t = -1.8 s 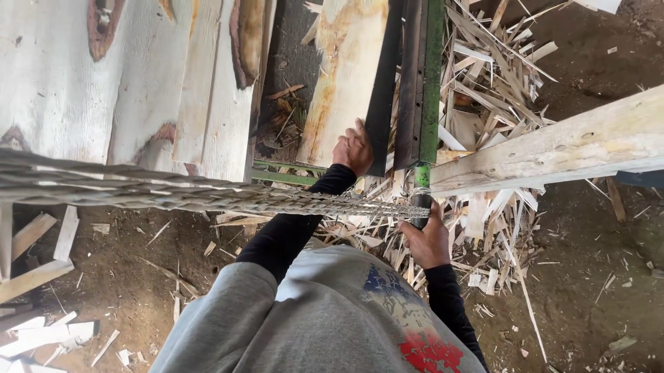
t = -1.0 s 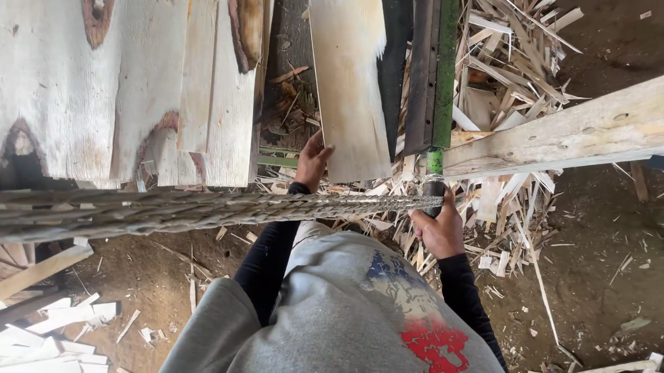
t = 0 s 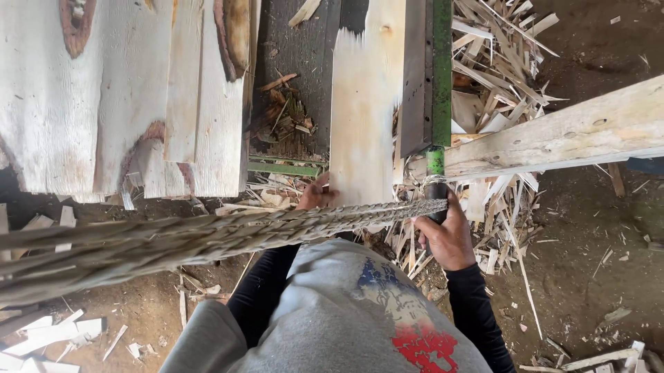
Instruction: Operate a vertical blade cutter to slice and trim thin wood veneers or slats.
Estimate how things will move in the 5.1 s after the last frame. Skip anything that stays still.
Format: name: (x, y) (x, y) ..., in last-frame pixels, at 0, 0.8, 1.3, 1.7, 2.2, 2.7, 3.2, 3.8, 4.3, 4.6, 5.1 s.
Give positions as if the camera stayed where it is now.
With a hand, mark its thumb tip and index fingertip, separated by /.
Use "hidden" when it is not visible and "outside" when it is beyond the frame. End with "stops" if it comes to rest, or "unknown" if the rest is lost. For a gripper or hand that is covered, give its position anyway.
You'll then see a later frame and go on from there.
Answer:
green cutter blade arm with black handle: (436, 95) (437, 92) (427, 92) (425, 95) (424, 102) (424, 113) (420, 103) (428, 105) (409, 114) (422, 111) (439, 64)
pale smooth veneer sheet: (365, 104) (380, 86) (381, 77) (381, 77) (382, 85) (388, 93) (352, 82) (318, 66) (316, 69) (262, 49) (226, 35)
left hand: (335, 191)/(332, 171) (356, 132)/(348, 112) (368, 115)/(360, 95) (366, 118)/(360, 100) (369, 112)/(362, 94) (374, 108)/(370, 86) (326, 112)/(328, 93) (267, 53)/(268, 53) (268, 56)/(266, 46) (233, 52)/(233, 48) (261, 110)/(241, 91)
right hand: (416, 217)/(430, 191) (424, 212)/(433, 181) (413, 213)/(425, 182) (407, 211)/(424, 179) (403, 209)/(424, 180) (410, 213)/(426, 181) (408, 215)/(423, 182) (410, 208)/(433, 177) (399, 207)/(414, 187) (401, 204)/(422, 185) (419, 176)/(409, 170)

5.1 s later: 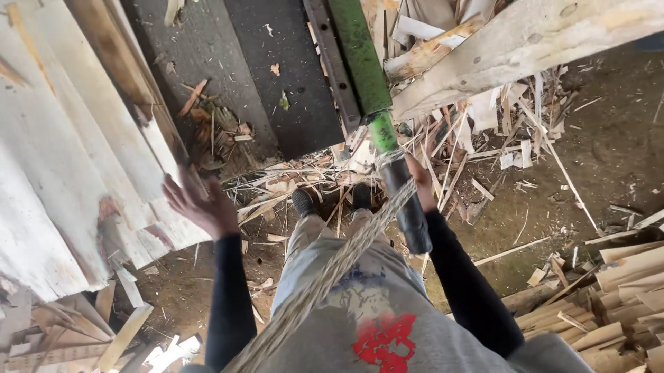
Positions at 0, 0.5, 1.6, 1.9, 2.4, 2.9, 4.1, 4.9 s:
green cutter blade arm with black handle: (365, 73) (365, 73) (365, 73) (365, 73) (365, 73) (365, 73) (357, 59) (350, 70)
long veneer strip with orange stains: (431, 52) (431, 52) outside outside (331, 10) (311, 73) (331, 84) (333, 92)
left hand: (204, 174)/(174, 167) (250, 217)/(245, 205) (257, 193)/(253, 180) (279, 165)/(272, 147) outside (307, 96)/(277, 72) (299, 75)/(290, 48) (295, 64)/(285, 37)
right hand: (403, 166)/(392, 157) (394, 80)/(390, 79) outside (469, 29)/(473, 22) (377, 163)/(364, 120) (438, 152)/(442, 123) (382, 200)/(387, 176) (378, 195)/(382, 170)

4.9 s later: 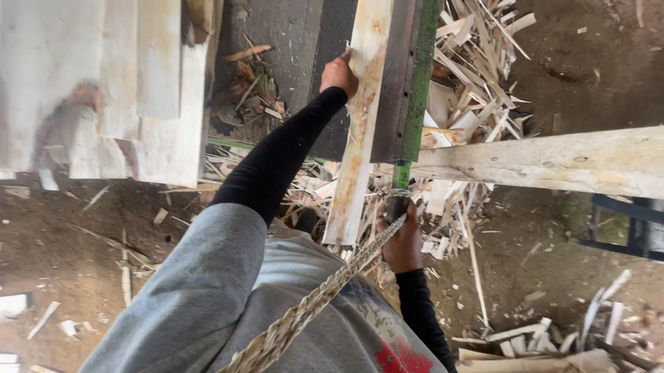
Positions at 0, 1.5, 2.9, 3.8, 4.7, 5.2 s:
green cutter blade arm with black handle: (410, 104) (415, 108) (430, 95) (435, 104) (436, 102) (382, 118)
long veneer strip with orange stains: (361, 114) (348, 124) (329, 46) (202, 41) (213, 68) (187, 75)
split pale veneer offcut: hidden (366, 168) (433, 126) (367, 149) stops
left hand: (347, 74)/(350, 47) (342, 70)/(339, 54) (326, 49)/(326, 39) (312, 81)/(305, 76) (296, 88)/(291, 85) (298, 94)/(293, 91)
right hand: (380, 220)/(394, 200) (398, 205)/(402, 190) (406, 200)/(410, 190) (391, 223)/(432, 166) (400, 214)/(433, 165) (367, 209)/(390, 177)

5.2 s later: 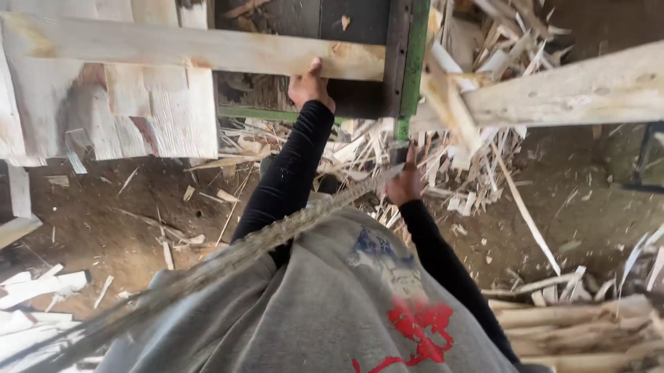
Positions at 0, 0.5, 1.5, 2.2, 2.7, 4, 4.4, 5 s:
green cutter blade arm with black handle: (409, 73) (451, 29) (452, 48) (419, 60) (449, 54) (457, 44) stops
long veneer strip with orange stains: (202, 50) (291, 33) (253, 21) (255, 9) (196, 29) stops
split pale veneer offcut: (448, 104) (448, 104) (448, 104) (448, 104) (448, 104) (467, 78) (552, 33) (357, 27)
left hand: (316, 57)/(310, 55) (310, 76)/(302, 63) (202, 9)/(197, 4) (202, 1)/outside (176, 54)/(147, 39) (305, 135)/(300, 116) (390, 101)/(394, 76) (347, 93)/(350, 86)
right hand: (397, 173)/(419, 138) (429, 174)/(446, 127) (423, 171)/(453, 128) (394, 167)/(411, 153) (444, 166)/(435, 146) (456, 188)/(452, 181) (529, 149)/(518, 144) (473, 139)/(476, 114)

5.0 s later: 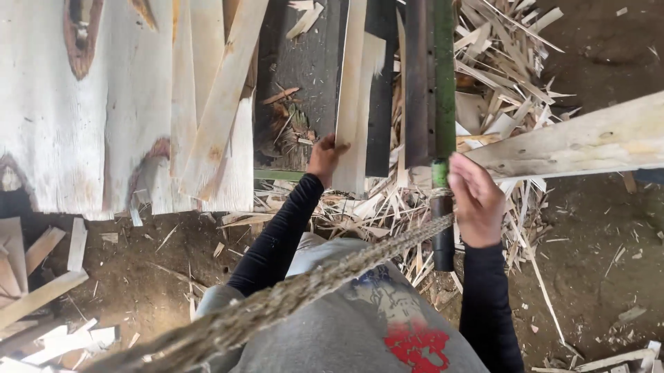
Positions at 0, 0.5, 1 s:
green cutter blade arm with black handle: (438, 104) (440, 106) (424, 108)
split pale veneer offcut: (356, 93) (377, 106) (387, 88)
left hand: (348, 144)/(350, 139) (370, 152)/(362, 129) (385, 118)/(373, 88)
right hand: (450, 176)/(453, 156) (430, 223)/(435, 190) (415, 218)/(431, 182)

